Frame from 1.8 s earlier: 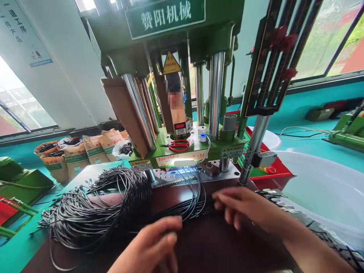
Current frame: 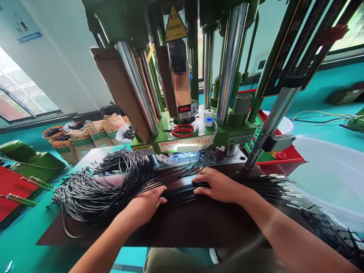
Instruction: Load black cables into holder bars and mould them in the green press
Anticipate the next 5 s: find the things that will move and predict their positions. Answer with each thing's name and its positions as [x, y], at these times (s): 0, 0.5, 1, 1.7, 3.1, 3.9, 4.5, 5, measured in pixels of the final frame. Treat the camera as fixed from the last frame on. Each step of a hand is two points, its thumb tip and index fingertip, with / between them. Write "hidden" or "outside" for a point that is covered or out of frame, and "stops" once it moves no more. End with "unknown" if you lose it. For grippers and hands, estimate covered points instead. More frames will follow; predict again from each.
dark metal holder bar: [173, 168] [173, 168] [173, 168] [173, 168] [173, 168] [178, 163] [224, 176] [245, 190]
bunch of black cables with white connectors: hidden hidden hidden hidden [262, 245] [214, 220] [213, 223] [233, 224]
left hand: [164, 197]/[168, 188] [163, 192]/[166, 188] [164, 194]/[166, 195] [164, 190]/[166, 191] outside/[262, 270] [218, 210]/[217, 206] [218, 205]/[217, 203] [252, 213]/[244, 213]
right hand: [196, 191]/[192, 183] [194, 185]/[194, 185] [194, 180]/[192, 181] [195, 188]/[193, 181] unknown

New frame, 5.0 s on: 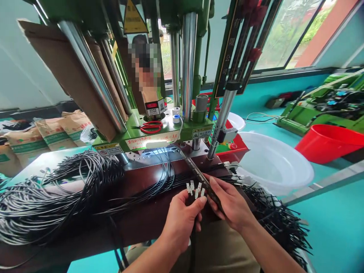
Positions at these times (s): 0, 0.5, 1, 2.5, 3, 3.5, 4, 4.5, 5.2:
dark metal holder bar: [200, 177] [202, 181] [202, 183] [206, 186] [205, 189] [206, 191] [205, 191] [211, 193] [209, 191]
bunch of black cables with white connectors: [193, 209] [194, 210] [193, 212] [195, 214] [193, 216] [194, 216] [194, 217] stops
left hand: [207, 196]/[203, 197] [209, 199]/[205, 201] [210, 200]/[206, 203] [208, 196]/[203, 203] [204, 194]/[199, 200] [205, 195]/[201, 197] [204, 196]/[200, 198] [192, 187]/[191, 186] [197, 189]/[197, 193]
right hand: [210, 179]/[200, 174] [208, 181]/[199, 175] [207, 182]/[198, 176] [211, 184]/[202, 178] [211, 185]/[203, 178] [212, 188]/[203, 181] [210, 189]/[201, 183] [216, 188]/[207, 179] [216, 189]/[206, 182]

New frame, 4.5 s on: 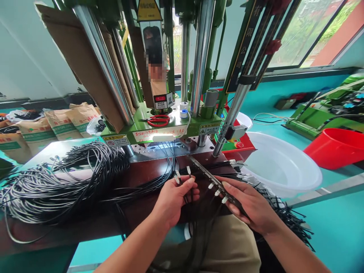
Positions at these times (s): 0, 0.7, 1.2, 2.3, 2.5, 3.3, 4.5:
dark metal holder bar: [218, 187] [215, 187] [214, 188] [218, 191] [217, 192] [217, 192] [214, 196]
bunch of black cables with white connectors: [198, 212] [200, 211] [199, 213] [202, 215] [202, 216] [201, 218] [203, 222]
left hand: [197, 181]/[196, 181] [202, 184]/[202, 188] [202, 184]/[202, 188] [205, 183]/[200, 189] [205, 183]/[198, 190] [192, 185]/[190, 190] [193, 187]/[191, 191]
right hand: [222, 184]/[212, 175] [221, 185]/[210, 178] [218, 187]/[208, 179] [223, 189]/[212, 182] [221, 191]/[210, 184] [222, 190]/[211, 184] [219, 195]/[208, 190]

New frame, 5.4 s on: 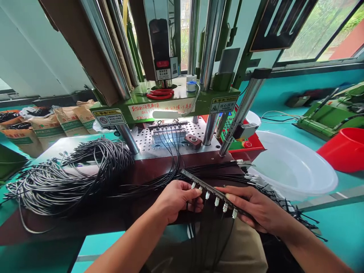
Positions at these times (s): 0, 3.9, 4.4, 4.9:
dark metal holder bar: [220, 196] [204, 161] [209, 164] [213, 166]
dark metal holder bar: [168, 125] [170, 128] [155, 156] [157, 156]
bunch of black cables with white connectors: [208, 223] [202, 184] [202, 184] [204, 188]
right hand: [226, 198]/[213, 190] [175, 124]/[176, 121] [172, 152]/[175, 153] [234, 171]/[228, 164]

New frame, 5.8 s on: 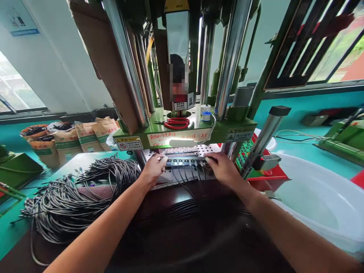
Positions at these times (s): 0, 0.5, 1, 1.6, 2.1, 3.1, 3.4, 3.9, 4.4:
bunch of black cables with white connectors: [192, 186] [190, 182] [191, 194] [187, 198] [188, 198] [192, 190] [192, 189] [192, 190] [189, 195]
right hand: [208, 158]/[203, 156] [190, 144]/[191, 141] [185, 154]/[185, 155] [176, 158]/[179, 156] [180, 158]/[181, 157] [192, 156]/[193, 154] [190, 158]/[190, 155] [190, 157]/[190, 155] [182, 160]/[182, 153]

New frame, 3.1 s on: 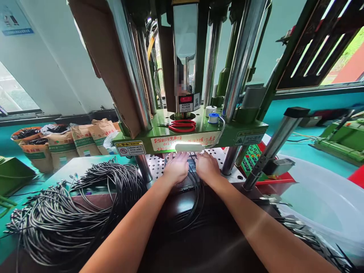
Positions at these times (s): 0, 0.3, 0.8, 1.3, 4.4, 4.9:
bunch of black cables with white connectors: [198, 197] [197, 195] [198, 197] [194, 202] [200, 209] [201, 201]
left hand: [187, 163]/[188, 155] [193, 164]/[195, 156] [192, 163]/[195, 157] [182, 165]/[181, 157] unknown
right hand: [195, 160]/[197, 157] [194, 161]/[194, 159] [194, 161]/[193, 158] [186, 164]/[185, 156] [236, 236]/[228, 234] [206, 181]/[203, 184]

